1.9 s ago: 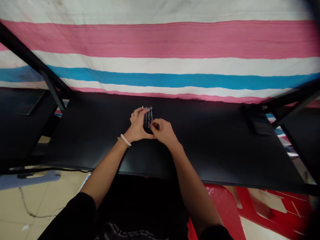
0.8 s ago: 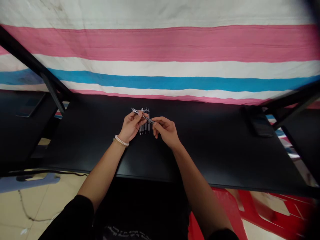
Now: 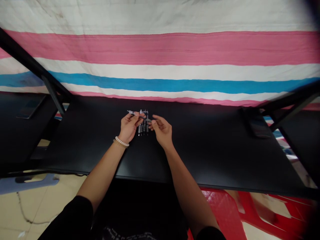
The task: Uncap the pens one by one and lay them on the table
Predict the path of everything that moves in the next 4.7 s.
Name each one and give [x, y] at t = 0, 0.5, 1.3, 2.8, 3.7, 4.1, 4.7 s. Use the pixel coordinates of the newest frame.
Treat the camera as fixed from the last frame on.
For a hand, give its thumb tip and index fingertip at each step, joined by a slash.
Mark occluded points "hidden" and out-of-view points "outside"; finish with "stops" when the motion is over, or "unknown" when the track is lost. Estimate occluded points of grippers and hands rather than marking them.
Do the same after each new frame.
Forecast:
gray-black click pen: [141, 117] [142, 116] [143, 119] [127, 124] [122, 119] [120, 116] [119, 113]
gray-black click pen: [147, 123] [147, 123] [147, 123] [147, 123] [147, 123] [147, 123] [154, 120]
left hand: [140, 113]/[138, 114] [135, 110]/[134, 112] [140, 113]/[139, 114] [114, 109]/[117, 121] [109, 106]/[114, 114] unknown
right hand: [150, 121]/[150, 118] [155, 121]/[154, 118] [153, 121]/[149, 125] [158, 121]/[151, 128] [149, 128]/[149, 128] [147, 131]/[146, 132] [154, 125]/[155, 124]

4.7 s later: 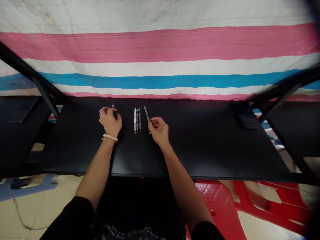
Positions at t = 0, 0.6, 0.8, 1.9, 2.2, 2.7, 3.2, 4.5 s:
gray-black click pen: [147, 117] [137, 117] [137, 117] [138, 117] [136, 115] [138, 116] [137, 116] [118, 120]
left hand: [118, 116]/[118, 111] [135, 112]/[134, 113] [136, 113]/[135, 113] [135, 113]/[134, 113] [130, 110]/[129, 111] [134, 112]/[133, 112] [134, 112]/[133, 112] [103, 105]/[111, 116]
right hand: [148, 122]/[150, 121] [146, 120]/[143, 121] [147, 121]/[144, 120] [148, 120]/[146, 118] [149, 120]/[150, 118] [145, 122]/[146, 120] [146, 122]/[145, 121] [147, 120]/[145, 126]

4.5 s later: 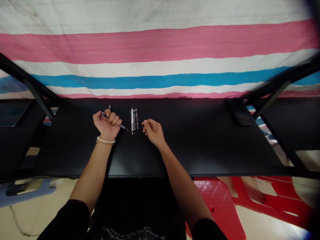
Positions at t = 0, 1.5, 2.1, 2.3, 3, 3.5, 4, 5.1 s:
gray-black click pen: [114, 121] [112, 111] [111, 115] stops
gray-black click pen: [137, 120] [143, 118] [133, 115] stops
left hand: [99, 106]/[107, 117] [117, 120]/[121, 114] [128, 111]/[128, 110] [131, 113]/[129, 112] [129, 111]/[131, 113] [129, 111]/[131, 113] [124, 109]/[127, 112] [128, 111]/[130, 114]
right hand: [144, 120]/[142, 126] [144, 122]/[143, 121] [142, 122]/[139, 121] [143, 120]/[139, 122] [142, 121]/[142, 119] [145, 120]/[143, 119] [147, 119]/[146, 119] [142, 123]/[141, 127]

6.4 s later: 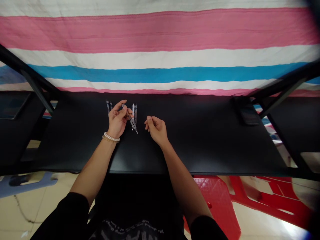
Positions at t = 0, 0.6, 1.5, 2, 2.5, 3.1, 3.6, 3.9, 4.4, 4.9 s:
gray-black click pen: [130, 119] [127, 115] [116, 111] stops
left hand: [129, 106]/[127, 102] [125, 104]/[119, 95] [135, 116]/[136, 111] [135, 119]/[136, 118] [139, 112]/[134, 106] [139, 111]/[138, 113] [136, 110]/[132, 110] [135, 108]/[133, 110] [135, 108]/[132, 110] [130, 105]/[127, 108]
right hand: [147, 115]/[145, 125] [147, 116]/[145, 125] [144, 118]/[146, 127] [143, 118]/[145, 127] [141, 121]/[140, 122] [145, 120]/[143, 119] [143, 119]/[143, 113] [145, 118]/[144, 113] [143, 120]/[144, 114] [147, 117]/[145, 114]

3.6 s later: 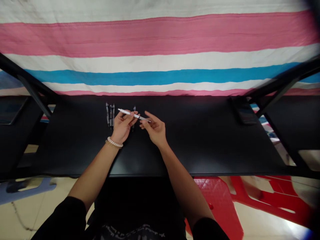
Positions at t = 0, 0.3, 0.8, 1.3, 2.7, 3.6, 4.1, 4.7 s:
white click pen: [133, 115] [133, 115] [133, 115] [131, 113] [132, 115] [132, 115] [132, 116] [122, 124]
left hand: [134, 112]/[130, 112] [133, 111]/[131, 112] [133, 111]/[130, 112] [127, 108]/[125, 111] [132, 110]/[129, 112] [133, 111]/[130, 113] [133, 111]/[130, 113] [108, 103]/[114, 122]
right hand: [142, 121]/[141, 115] [143, 121]/[142, 115] [142, 122]/[142, 116] [145, 119]/[143, 116] [141, 122]/[142, 120] [142, 122]/[141, 122] [141, 122]/[140, 127] [145, 119]/[143, 127]

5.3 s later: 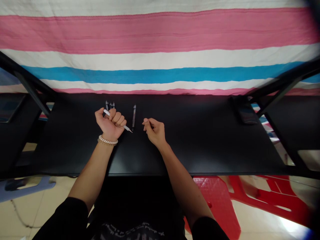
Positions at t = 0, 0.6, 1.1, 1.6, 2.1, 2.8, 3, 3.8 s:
gray-black click pen: [134, 117] [134, 117] [141, 116] [135, 115] [135, 117] [136, 115] stops
white click pen: [118, 121] [119, 106] [128, 110] [128, 107] stops
left hand: [100, 102]/[109, 120] [126, 119]/[128, 110] [133, 114]/[132, 113] [131, 108]/[133, 112] [135, 109]/[132, 112] [134, 109]/[131, 111] [133, 109]/[131, 111] [129, 107]/[127, 110]
right hand: [145, 119]/[143, 127] [131, 132]/[130, 126] [145, 121]/[143, 119] [144, 119]/[140, 119] [144, 121]/[140, 118] [145, 120]/[141, 118] [143, 120]/[143, 114] [148, 117]/[146, 116]

